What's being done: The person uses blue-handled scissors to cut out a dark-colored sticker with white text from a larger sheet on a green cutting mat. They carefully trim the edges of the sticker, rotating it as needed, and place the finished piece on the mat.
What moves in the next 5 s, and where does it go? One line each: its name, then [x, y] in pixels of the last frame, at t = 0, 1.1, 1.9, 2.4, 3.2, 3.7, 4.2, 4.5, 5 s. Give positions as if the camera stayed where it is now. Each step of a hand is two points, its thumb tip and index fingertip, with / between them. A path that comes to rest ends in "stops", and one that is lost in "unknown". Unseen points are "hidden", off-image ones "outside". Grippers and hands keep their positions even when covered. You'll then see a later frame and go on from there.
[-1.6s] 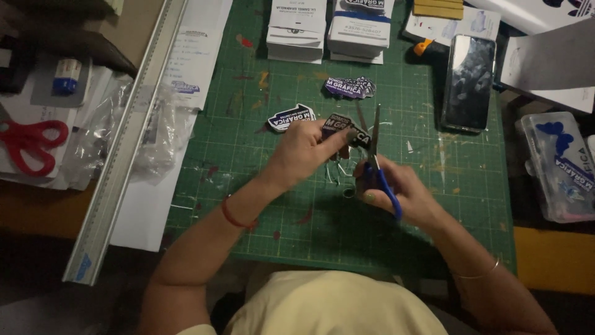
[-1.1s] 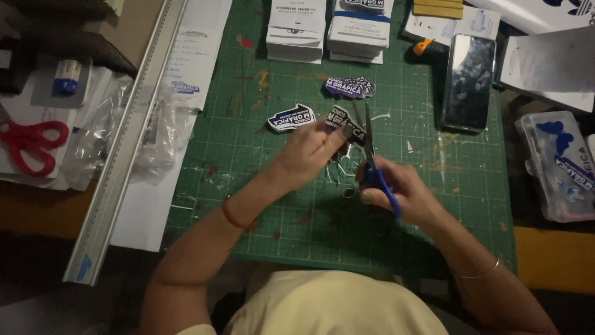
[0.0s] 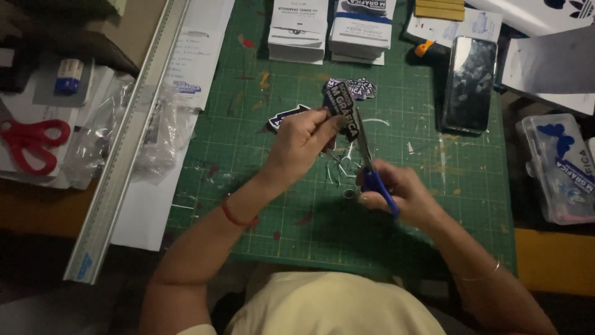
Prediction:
black sticker with white text: [343, 110] [357, 126] [357, 127] [358, 125] [362, 129] [364, 131] stops
left hand: [343, 121]/[337, 143] [354, 135]/[341, 146] [354, 136]/[340, 147] [352, 134]/[346, 146] [360, 139]/[347, 154] [361, 141]/[348, 155] stops

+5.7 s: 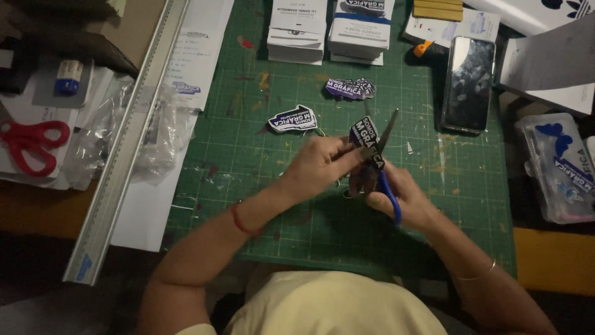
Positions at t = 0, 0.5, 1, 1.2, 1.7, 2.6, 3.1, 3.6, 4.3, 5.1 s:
black sticker with white text: [368, 144] [367, 144] [364, 148] [364, 148] [365, 149] [369, 148] [371, 153] [368, 153] [359, 163] [360, 170]
left hand: [368, 151]/[353, 175] [365, 153]/[357, 177] [361, 154]/[350, 172] [366, 156]/[353, 174] [363, 156]/[349, 174] [367, 165]/[363, 167] [367, 156]/[360, 169] [360, 155]/[356, 168] [352, 160]/[351, 171] [353, 169]/[352, 179]
right hand: [355, 198]/[354, 185] [358, 200]/[363, 195] [364, 208]/[358, 189] [364, 207]/[357, 188] [365, 207]/[357, 187] [364, 207]/[357, 186] [362, 203]/[359, 193] [358, 203]/[360, 193] [360, 210]/[363, 201] [359, 210]/[356, 192]

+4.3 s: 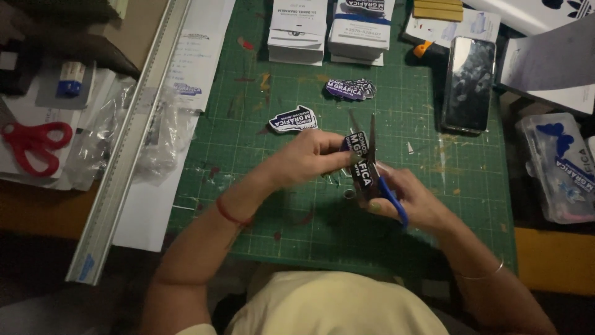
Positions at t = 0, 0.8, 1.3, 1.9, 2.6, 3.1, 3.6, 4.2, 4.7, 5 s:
blue-handled scissors: [372, 168] [371, 170] [371, 169] [368, 171] [389, 159] stops
black sticker with white text: [360, 162] [361, 169] [360, 174] [354, 179] [335, 133] [321, 99] [345, 91] stops
navy sticker with white text: hidden hidden hidden hidden hidden hidden hidden [289, 110] [299, 120] [301, 126]
left hand: [353, 159]/[352, 170] [353, 168]/[353, 179] [355, 171]/[356, 181] [349, 176]/[343, 187] [329, 136]/[334, 127] [309, 100]/[315, 88] [338, 108]/[347, 84] [294, 119]/[288, 111] [298, 124]/[298, 115] [298, 118]/[297, 115]
right hand: [361, 209]/[364, 200] [360, 210]/[357, 191] [362, 209]/[355, 189] [361, 216]/[354, 190] [375, 201]/[366, 182] [381, 193]/[370, 178] [380, 189]/[370, 173] [379, 190]/[370, 176] stops

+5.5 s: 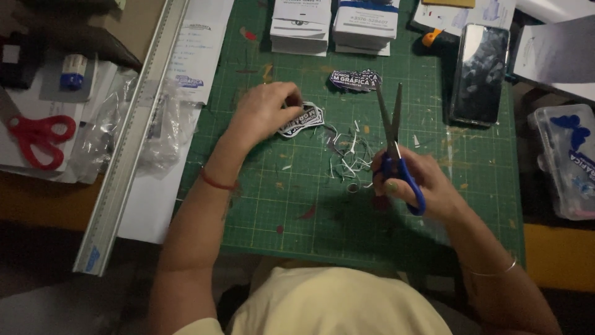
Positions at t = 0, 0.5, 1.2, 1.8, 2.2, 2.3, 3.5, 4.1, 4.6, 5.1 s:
blue-handled scissors: [392, 150] [392, 151] [392, 152] [374, 158] stops
navy sticker with white text: [303, 117] [305, 115] [306, 114] [344, 129] [349, 137] [349, 137] [349, 136] [350, 143] stops
left hand: [300, 114]/[298, 103] [301, 124]/[301, 107] [303, 123]/[302, 113] [347, 128]/[348, 138] [357, 138]/[349, 149] [357, 139]/[349, 151] [356, 141]/[352, 150] [359, 149]/[350, 162] stops
right hand: [384, 188]/[373, 175] [383, 188]/[373, 176] [382, 190]/[371, 176] [361, 193]/[361, 174] [359, 194]/[359, 179] [358, 195]/[358, 179] [360, 195]/[356, 181] [358, 197]/[356, 182] stops

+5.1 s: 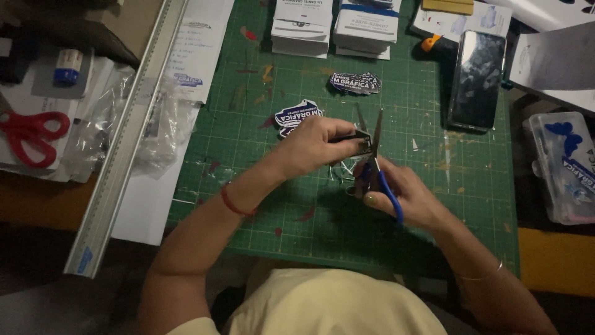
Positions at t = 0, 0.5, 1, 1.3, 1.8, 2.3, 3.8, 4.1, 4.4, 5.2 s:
blue-handled scissors: [374, 159] [374, 159] [390, 152] [390, 152] [384, 156] [385, 155] [376, 160] [378, 156] [393, 153] [377, 156]
navy sticker with white text: [352, 143] [354, 146] [368, 136] [364, 133] [359, 133] [358, 135] [349, 140] [351, 137] [361, 152] [368, 103]
left hand: [362, 148]/[355, 159] [361, 152]/[351, 162] [365, 156]/[375, 132] [374, 149]/[380, 134] [368, 146]/[361, 155] [365, 144]/[355, 160] [355, 155]/[347, 167] [355, 152]/[346, 165] [361, 168]/[350, 175] [351, 127]/[354, 125]
right hand: [358, 200]/[358, 184] [359, 198]/[358, 183] [374, 181]/[367, 168] [364, 184]/[366, 168] [358, 192]/[362, 178] [361, 193]/[365, 183] [365, 200]/[361, 183] [367, 195]/[363, 178] [372, 182]/[373, 169] [357, 194]/[356, 170]

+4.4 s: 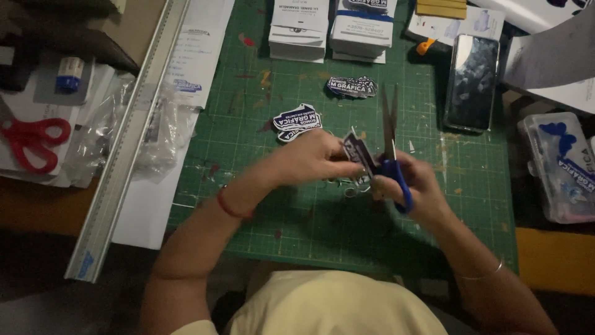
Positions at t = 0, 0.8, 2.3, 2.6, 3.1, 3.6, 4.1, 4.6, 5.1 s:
blue-handled scissors: [390, 155] [375, 158] [371, 164] [370, 164] [375, 161] [381, 161] [380, 160] [383, 161] [387, 159]
navy sticker with white text: [359, 154] [366, 106] [380, 129] [380, 129] [377, 124] [373, 126] [372, 128] [374, 132] [377, 137]
left hand: [359, 170]/[349, 177] [349, 130]/[352, 127] [355, 138]/[354, 140] [358, 136]/[354, 141] [364, 143]/[355, 152] [368, 152]/[362, 166] [373, 153]/[360, 168] [380, 159]/[367, 176] [377, 164]/[371, 178]
right hand: [370, 184]/[371, 172] [356, 196]/[354, 172] [364, 204]/[361, 189] [361, 204]/[359, 189] [360, 201]/[360, 188] [372, 202]/[365, 190] [368, 199]/[358, 182] [369, 200]/[360, 184] [369, 194]/[358, 174]

